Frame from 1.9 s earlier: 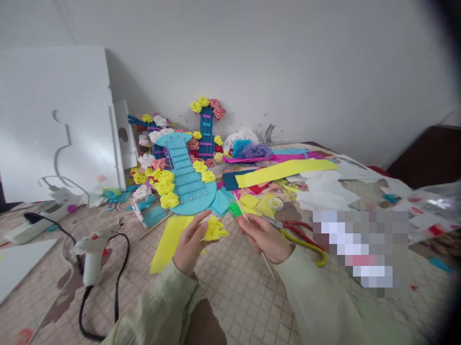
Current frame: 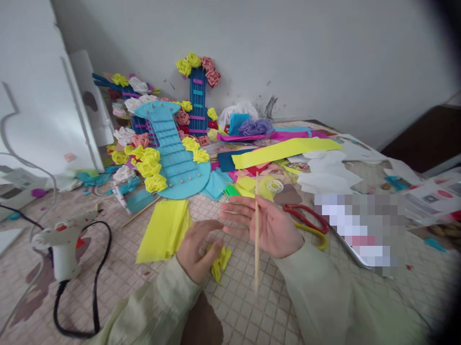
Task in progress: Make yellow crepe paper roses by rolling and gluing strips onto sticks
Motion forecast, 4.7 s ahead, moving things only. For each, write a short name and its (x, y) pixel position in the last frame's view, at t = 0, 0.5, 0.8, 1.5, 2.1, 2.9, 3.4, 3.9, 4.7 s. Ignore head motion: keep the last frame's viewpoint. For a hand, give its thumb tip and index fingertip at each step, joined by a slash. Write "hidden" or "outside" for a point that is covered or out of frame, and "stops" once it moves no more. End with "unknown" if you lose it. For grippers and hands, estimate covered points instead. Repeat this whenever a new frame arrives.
wooden stick: (257, 236) (246, 266) (252, 252) (252, 242) (254, 223) (239, 206) (225, 201) (276, 165) (195, 220)
left hand: (221, 241)/(225, 228) (224, 240)/(222, 242) (186, 212)/(181, 211) (116, 198)/(115, 192) (166, 202)/(192, 193) (155, 206)/(194, 196) (153, 207)/(193, 194) (154, 204)/(197, 195) (204, 230)/(210, 226)
right hand: (253, 196)/(230, 201) (238, 216)/(213, 219) (245, 205)/(220, 203) (255, 193)/(236, 191) (239, 209)/(236, 214) (217, 219)/(220, 221) (214, 209)/(215, 215) (254, 162)/(255, 168) (186, 241)/(191, 233)

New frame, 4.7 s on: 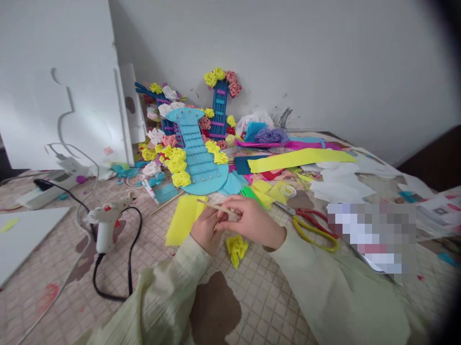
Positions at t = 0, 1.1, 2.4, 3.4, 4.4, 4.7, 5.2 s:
yellow crepe paper rose: (236, 249) (230, 209) (242, 226) (248, 235) (242, 230) (244, 233) (237, 227)
wooden stick: (223, 210) (250, 218) (262, 214) (259, 221) (255, 222) (253, 222) (248, 217)
left hand: (229, 220)/(232, 219) (233, 221)/(226, 200) (237, 234)/(242, 227) (248, 239)/(244, 235) (243, 230)/(236, 234) (245, 230)/(242, 225) (236, 224)/(233, 223)
right hand: (216, 226)/(219, 221) (242, 224)/(239, 211) (246, 233)/(250, 225) (245, 232)/(254, 232) (243, 229)/(248, 228) (242, 228)/(248, 229) (247, 216)/(251, 228)

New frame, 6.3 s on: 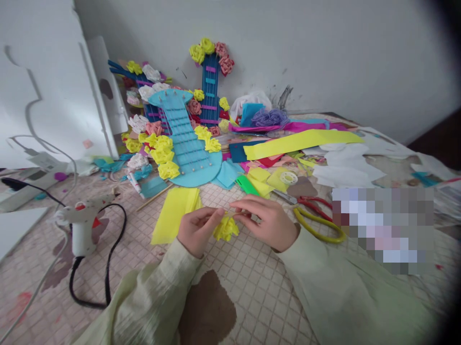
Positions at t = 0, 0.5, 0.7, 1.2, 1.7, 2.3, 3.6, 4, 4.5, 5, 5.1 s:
left hand: (225, 212)/(227, 217) (227, 215)/(226, 215) (224, 211)/(225, 219) (226, 216)/(225, 215) (230, 222)/(234, 221) (235, 224)/(231, 222) (229, 219)/(229, 219) (229, 219)/(226, 221) (223, 211)/(222, 220) (235, 225)/(228, 217) (235, 224)/(228, 218)
right hand: (237, 214)/(229, 208) (238, 214)/(230, 209) (238, 215)/(230, 210) (237, 216)/(229, 210) (231, 219)/(231, 213) (235, 215)/(235, 208) (234, 215)/(232, 211) (233, 221)/(231, 213) (233, 221)/(231, 222) (235, 218)/(234, 218) (235, 219)/(235, 219)

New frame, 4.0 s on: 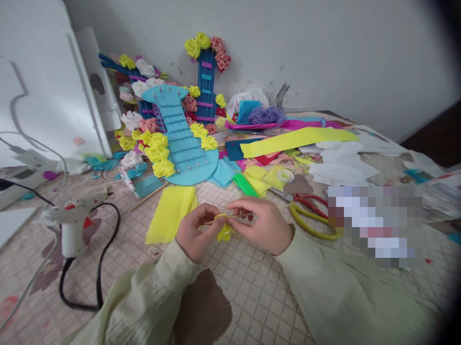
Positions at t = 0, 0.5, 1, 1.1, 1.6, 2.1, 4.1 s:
yellow crepe paper rose: (224, 229) (220, 228) (222, 220) stops
wooden stick: (235, 218) (234, 217) (234, 215) (234, 216) (235, 216) (236, 215) (245, 212)
left hand: (224, 218)/(222, 220) (218, 210)/(218, 218) (231, 223)/(224, 216) (231, 223)/(224, 216) (226, 219)/(223, 215) (226, 217)/(223, 213) unknown

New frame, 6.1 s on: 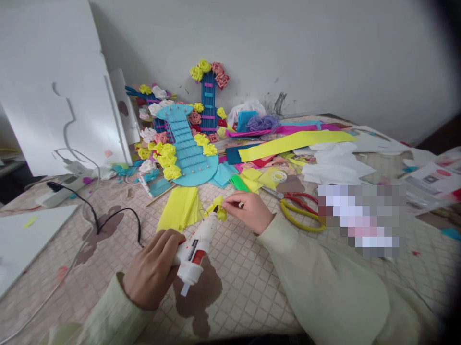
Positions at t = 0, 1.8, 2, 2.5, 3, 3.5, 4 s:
yellow crepe paper rose: (217, 208) (217, 211) (216, 214) (216, 210) (216, 216) stops
wooden stick: (233, 203) (232, 205) (231, 206) (229, 204) (225, 209) (224, 209) (221, 210)
white hot glue gun: (194, 249) (111, 213) stops
left hand: (181, 252)/(187, 247) (102, 226)/(64, 214) (136, 239)/(130, 219) (222, 212)/(221, 209) (214, 212)/(218, 214) (215, 213)/(218, 214) (211, 214)/(210, 213)

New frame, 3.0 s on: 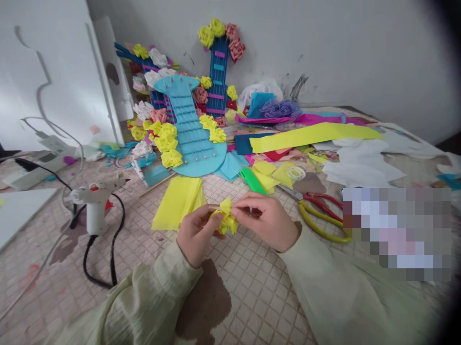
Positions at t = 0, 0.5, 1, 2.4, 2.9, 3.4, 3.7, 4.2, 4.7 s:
left hand: (225, 214)/(229, 214) (226, 215)/(228, 215) (221, 216)/(219, 213) (228, 218)/(222, 213) (224, 219)/(222, 213) (222, 218)/(222, 213) stops
right hand: (235, 210)/(230, 215) (234, 212)/(230, 215) (234, 212)/(229, 215) (236, 212)/(230, 213) (235, 216)/(230, 214) (236, 215)/(231, 215) (238, 217)/(232, 217) (234, 220)/(230, 220) (233, 217)/(228, 217)

